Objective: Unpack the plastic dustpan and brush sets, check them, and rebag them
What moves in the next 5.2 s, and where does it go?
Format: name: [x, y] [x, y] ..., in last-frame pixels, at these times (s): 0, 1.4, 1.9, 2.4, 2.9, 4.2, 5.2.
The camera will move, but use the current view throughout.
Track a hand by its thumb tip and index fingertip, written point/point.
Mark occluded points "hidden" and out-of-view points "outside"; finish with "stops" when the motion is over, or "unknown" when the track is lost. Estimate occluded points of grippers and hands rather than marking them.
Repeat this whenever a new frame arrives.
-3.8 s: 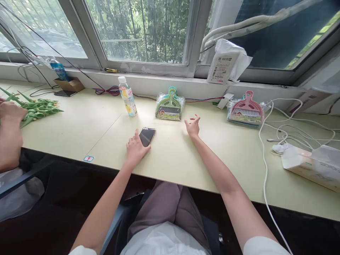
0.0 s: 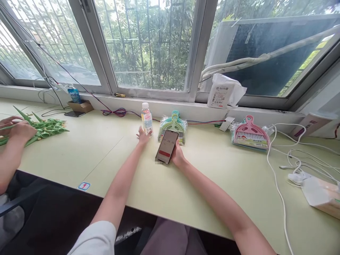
black smartphone: [167, 147] [147, 131] stops
pink dustpan: [250, 134] [250, 134] [250, 134] [250, 134] [251, 134] [202, 139] [218, 143]
pink brush with white bristles: [250, 132] [250, 132] [250, 132] [250, 132] [252, 132] [200, 136] [216, 142]
colorful paper label card: [250, 142] [250, 142] [250, 142] [250, 142] [252, 141] [209, 149] [227, 152]
clear plastic bag: [250, 136] [250, 136] [250, 136] [250, 136] [251, 135] [201, 140] [170, 129]
right hand: [178, 139]/[167, 138] [160, 126]/[154, 127] [165, 137]/[163, 133] [251, 154]/[249, 147] [243, 147]/[242, 141] [215, 153]/[209, 155] [228, 151]/[230, 149]

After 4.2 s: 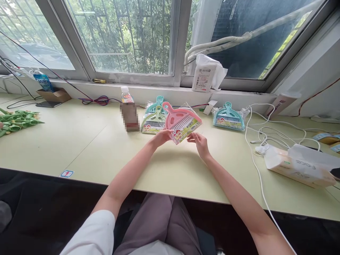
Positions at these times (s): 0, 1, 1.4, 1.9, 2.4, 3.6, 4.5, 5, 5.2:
pink dustpan: [182, 122] [198, 126] [193, 125] [186, 135] [188, 141] [185, 142] [181, 144] [183, 145] [187, 145]
pink brush with white bristles: [181, 120] [197, 124] [191, 124] [185, 135] [184, 140] hidden [211, 146] [210, 149] [213, 149]
colorful paper label card: [186, 130] [204, 132] [200, 132] [216, 134] [220, 137] stops
clear plastic bag: [182, 123] [153, 115] [155, 120] stops
left hand: [173, 131]/[177, 126] [158, 120]/[148, 113] [167, 123]/[162, 113] [177, 129]/[179, 127] [179, 132]/[182, 129] [181, 134]/[184, 130] [172, 132]/[171, 134] [174, 135]/[170, 140] [175, 138]/[172, 143]
right hand: [192, 134]/[189, 136] [206, 132]/[208, 130] [202, 132]/[204, 129] [218, 128]/[219, 130] [186, 137]/[187, 137] unknown

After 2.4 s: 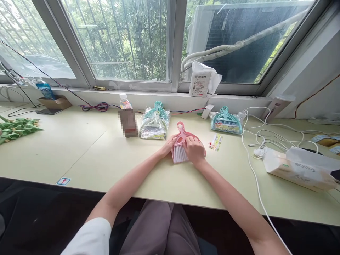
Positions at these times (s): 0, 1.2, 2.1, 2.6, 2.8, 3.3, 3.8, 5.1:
pink dustpan: [186, 146] [183, 147] [180, 149] [182, 150] [185, 150] [196, 156] [195, 155] [188, 161]
pink brush with white bristles: [183, 145] hidden [210, 150] [209, 153] [212, 154] [196, 153] [196, 155] [187, 160]
left hand: [177, 137]/[180, 133] [179, 139]/[182, 135] [171, 137]/[170, 139] [172, 140]/[169, 145] [174, 143]/[170, 148] [185, 152]/[183, 154] [178, 148]/[182, 145] [180, 147]/[184, 145]

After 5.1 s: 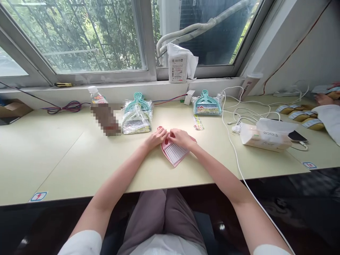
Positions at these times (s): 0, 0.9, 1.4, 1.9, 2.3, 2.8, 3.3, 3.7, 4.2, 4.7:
pink dustpan: [174, 148] [175, 148] [173, 148] [174, 147] [174, 147] [174, 149] [173, 139] [170, 131] [164, 127] [165, 125]
pink brush with white bristles: [173, 147] [174, 145] [173, 146] [173, 145] [174, 144] [174, 146] [173, 138] [168, 129] [163, 126] [164, 124]
colorful paper label card: [198, 123] [198, 123] [198, 123] [198, 123] [198, 123] [198, 123] [198, 123] [192, 123] [189, 127] [180, 127]
left hand: [165, 136]/[169, 134] [171, 133]/[170, 140] [171, 137]/[172, 139] [171, 137]/[172, 137] [170, 133]/[172, 136] [172, 135]/[171, 137] [167, 134]/[170, 132] [163, 131]/[163, 125] [160, 129]/[160, 122] [164, 128]/[160, 122]
right hand: [169, 136]/[171, 137] [172, 136]/[174, 137] [171, 137]/[172, 136] [171, 134]/[172, 137] [171, 133]/[173, 137] [170, 134]/[174, 138] [182, 120]/[179, 125] [190, 128]/[188, 124] [188, 128]/[189, 125] unknown

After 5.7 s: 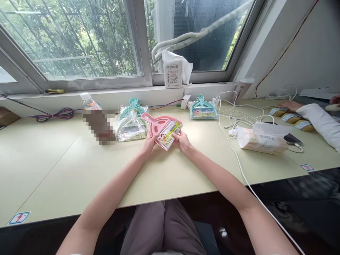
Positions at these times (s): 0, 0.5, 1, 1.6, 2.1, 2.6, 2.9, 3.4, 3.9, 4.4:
pink dustpan: [164, 130] [174, 126] [174, 127] [171, 129] [170, 131] [167, 134] [166, 135] [163, 136] [169, 132] [168, 130]
pink brush with white bristles: [163, 128] [173, 125] [173, 125] [170, 128] [168, 129] [165, 132] [164, 134] [161, 135] [167, 130] [167, 128]
colorful paper label card: [170, 135] [178, 130] [179, 130] [176, 131] [176, 132] [173, 134] [172, 135] [169, 135] [174, 135] [173, 133]
clear plastic bag: [131, 126] [132, 124] [135, 124] [135, 125] [135, 124] [138, 124] [139, 124] [137, 123] [139, 123] [145, 119]
left hand: [161, 134]/[157, 125] [147, 136]/[146, 128] [143, 136]/[151, 134] [138, 133]/[140, 127] [145, 134]/[146, 132] [138, 132]/[139, 128] [134, 131]/[136, 127] [141, 130]/[142, 128] [141, 132]/[145, 129] [152, 132]/[152, 126]
right hand: [171, 134]/[173, 130] [179, 129]/[182, 127] [179, 130]/[181, 128] [177, 131]/[179, 129] [176, 132]/[178, 129] [174, 134]/[175, 130] [174, 134]/[174, 131] [172, 135]/[172, 131] [174, 134]/[177, 131] [174, 133]/[176, 130]

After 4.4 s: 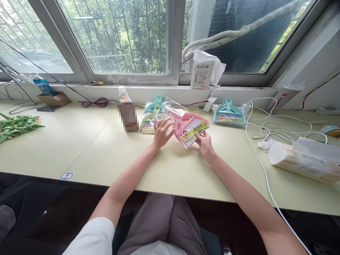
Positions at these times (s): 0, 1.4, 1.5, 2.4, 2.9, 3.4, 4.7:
clear plastic bag: [170, 114] [165, 115] [165, 115] [183, 125] [187, 125] stops
left hand: [173, 128]/[174, 123] [163, 125]/[164, 116] [162, 126]/[163, 116] [177, 132]/[181, 131] [185, 135]/[186, 129] [185, 138]/[187, 133] [179, 134]/[183, 131]

